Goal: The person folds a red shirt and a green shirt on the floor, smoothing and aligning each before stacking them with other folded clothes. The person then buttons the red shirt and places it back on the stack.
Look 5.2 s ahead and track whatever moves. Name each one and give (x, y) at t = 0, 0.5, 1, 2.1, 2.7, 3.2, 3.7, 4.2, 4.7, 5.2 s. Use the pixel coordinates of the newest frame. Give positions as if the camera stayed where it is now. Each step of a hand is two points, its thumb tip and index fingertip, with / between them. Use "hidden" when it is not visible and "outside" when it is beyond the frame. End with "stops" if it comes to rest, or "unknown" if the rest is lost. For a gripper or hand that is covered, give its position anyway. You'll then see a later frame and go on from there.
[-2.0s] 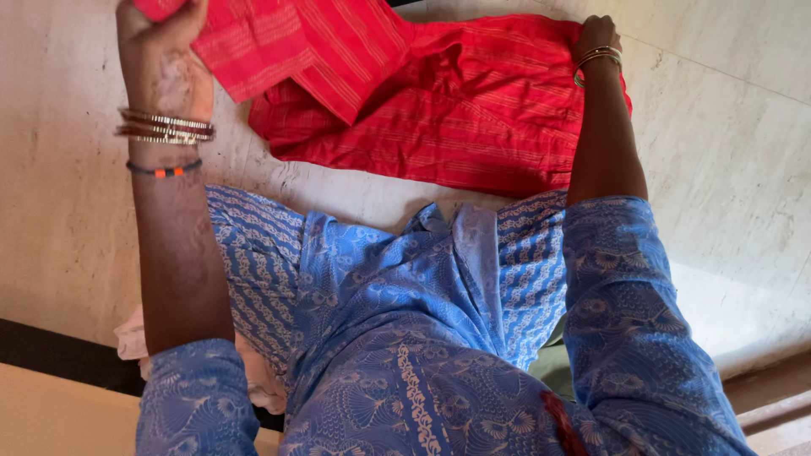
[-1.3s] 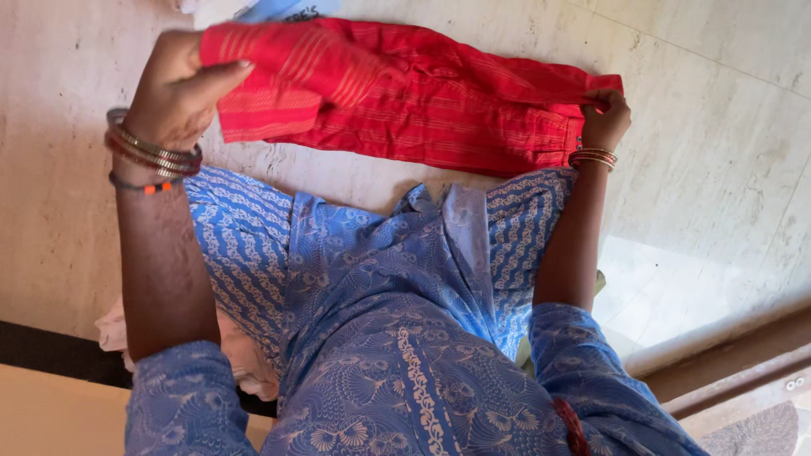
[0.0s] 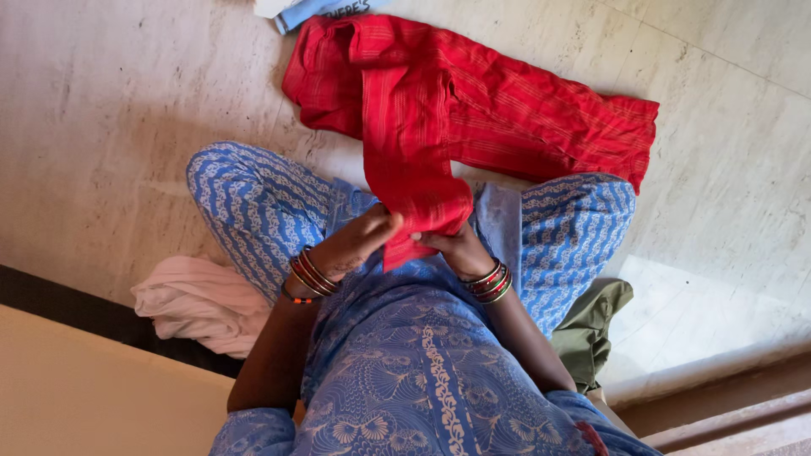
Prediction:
red striped shirt: (444, 111) (451, 111) (449, 99) (467, 100) (462, 112) (462, 111) (461, 111) (460, 112) (450, 99) (436, 94)
left hand: (393, 215)/(404, 221) (322, 53)/(365, 80) outside (364, 52)/(390, 96) (370, 80)/(362, 74) (362, 82)/(356, 80) (365, 46)/(363, 27) (416, 108)/(402, 64) (401, 110)/(376, 71) (414, 133)/(399, 80)
right hand: (417, 234)/(411, 209) (452, 247)/(445, 222) (438, 280)/(423, 251) (561, 173)/(558, 146) (633, 132)/(630, 130) (604, 119)/(620, 114) (613, 116)/(640, 109) (635, 140)/(652, 136) (607, 103)/(630, 75) (602, 94)/(637, 101)

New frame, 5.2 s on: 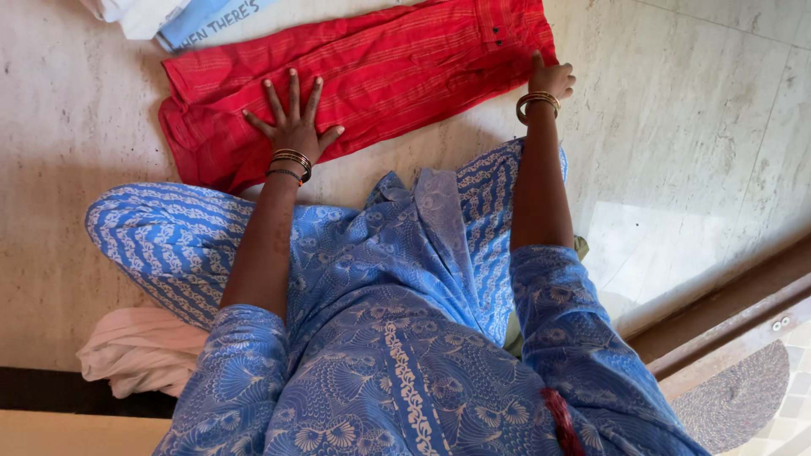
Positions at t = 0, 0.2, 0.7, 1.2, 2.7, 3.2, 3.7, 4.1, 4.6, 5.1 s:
red striped shirt: (361, 86) (359, 84) (362, 81) (316, 89) (356, 73) (357, 75) (349, 73) stops
left hand: (346, 131)/(318, 79) (346, 132)/(319, 79) (342, 126)/(319, 72) (306, 54)/(353, 56) (375, 134)/(361, 89) (373, 134)/(360, 90) (376, 136)/(362, 91) (309, 102)/(265, 88) (277, 118)/(256, 134) (264, 114)/(267, 130)
right hand: (527, 55)/(563, 56) (512, 49)/(556, 61) (520, 53)/(537, 38) (391, 99)/(409, 52) (388, 99)/(423, 51) (443, 80)/(450, 49) (370, 91)/(393, 55) (409, 53)/(417, 32) (405, 76)/(432, 36) (381, 106)/(387, 95)

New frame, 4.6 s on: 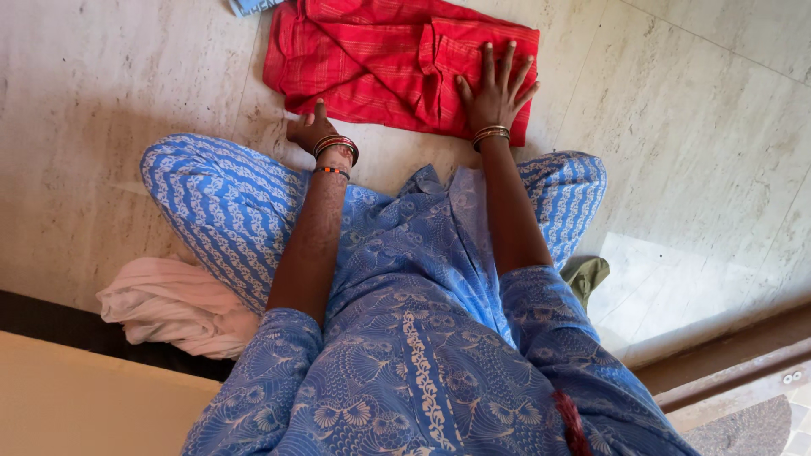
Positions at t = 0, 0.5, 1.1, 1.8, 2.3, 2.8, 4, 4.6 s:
red striped shirt: (399, 66) (405, 67) (398, 71) (454, 85) (405, 98) (405, 97) (427, 69) (417, 94)
left hand: (321, 103)/(297, 116) (309, 97)/(309, 112) (301, 93)/(302, 97) (466, 151)/(476, 129) (408, 123)/(400, 82) (373, 70)/(360, 48) (443, 77)/(444, 50) (428, 111)/(414, 76)
right hand: (457, 79)/(491, 44) (432, 105)/(439, 95) (420, 116)/(437, 79) (473, 154)/(481, 128) (413, 141)/(410, 117) (458, 105)/(467, 100) (496, 68)/(517, 55) (433, 99)/(451, 69)

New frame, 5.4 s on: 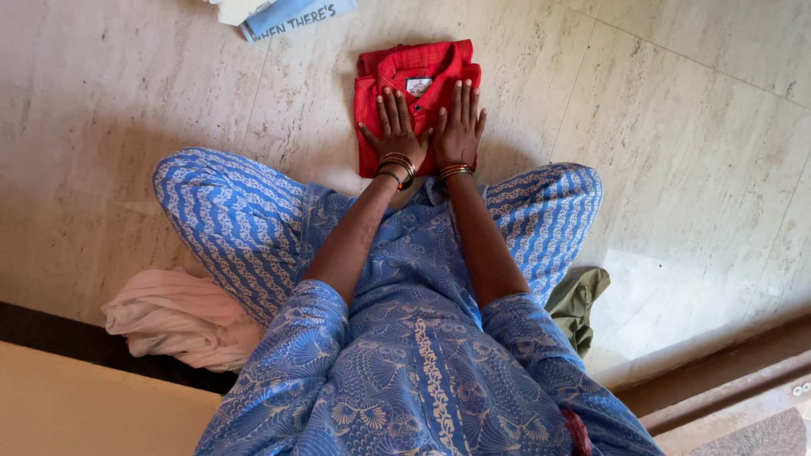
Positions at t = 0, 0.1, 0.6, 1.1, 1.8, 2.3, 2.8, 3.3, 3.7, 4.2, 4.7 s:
red striped shirt: (417, 109) (417, 110) (418, 112) (419, 107) (420, 107) (407, 126) (404, 140) (395, 109) outside outside outside
left hand: (429, 129)/(395, 91) (429, 135)/(396, 95) (430, 146)/(400, 104) (420, 142)/(399, 104) (394, 104)/(366, 58) (396, 126)/(356, 112) (397, 135)/(394, 120) (354, 92)/(385, 81) outside outside outside
right hand: (442, 107)/(459, 79) (441, 110)/(459, 83) (434, 99)/(458, 75) (422, 101)/(440, 69) (420, 104)/(437, 73) (441, 105)/(486, 90) (442, 134)/(459, 111) (492, 113)/(466, 109) (478, 118)/(463, 122) (466, 124)/(458, 127) (467, 114)/(461, 117)

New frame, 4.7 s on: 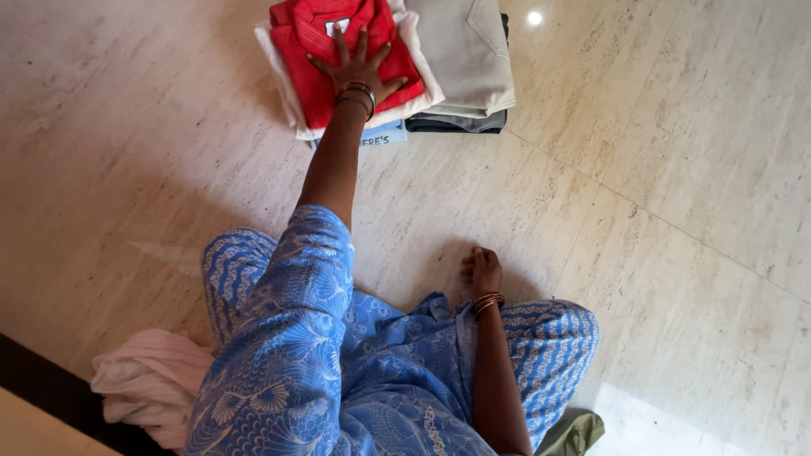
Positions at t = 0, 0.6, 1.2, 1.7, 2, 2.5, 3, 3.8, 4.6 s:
red striped shirt: (345, 57) (364, 80) (355, 98) stops
olive green shirt: (570, 436) (570, 436) (570, 436) (570, 436) outside outside outside (620, 378) (427, 240)
left hand: (410, 74)/(389, 27) (418, 77)/(411, 60) (425, 330)/(435, 285) (420, 329)/(428, 284) (420, 329)/(429, 284) (419, 331)/(428, 285) (424, 319)/(424, 281) (420, 323)/(425, 280) (420, 262)/(406, 257)
right hand: (477, 251)/(471, 252) (468, 256)/(469, 257) (494, 258)/(501, 253) (603, 409)/(643, 439) (585, 418)/(592, 453) (573, 405)/(581, 430) (593, 391)/(596, 409) (647, 285)/(653, 293) (357, 340)/(365, 329)

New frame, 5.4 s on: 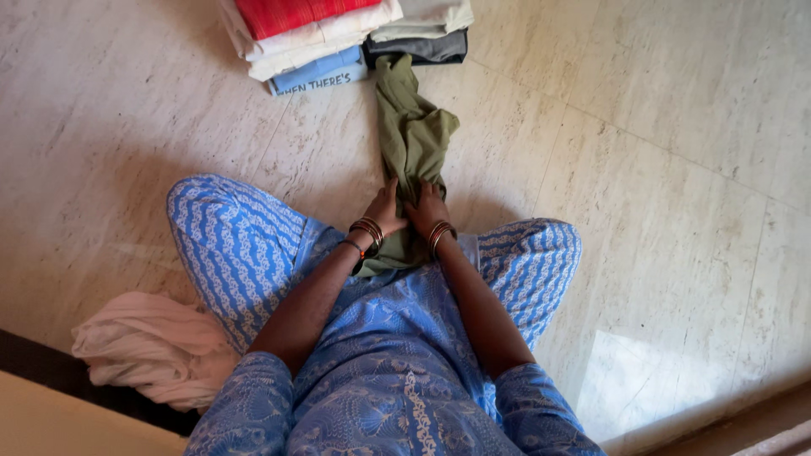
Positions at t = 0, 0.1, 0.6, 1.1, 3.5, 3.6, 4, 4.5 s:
olive green shirt: (411, 158) (411, 159) (421, 152) (420, 158) (474, 85) (484, 71) (428, 157) (427, 153)
left hand: (410, 220)/(393, 174) (409, 219)/(393, 172) (439, 203)/(421, 190) (432, 198)/(416, 196) unknown
right hand: (408, 201)/(422, 179) (411, 198)/(418, 181) (442, 177)/(444, 178) (434, 189)/(435, 174) (659, 42)/(647, 31) (661, 88)/(663, 78) (546, 211)/(551, 192) (450, 217)/(460, 181)

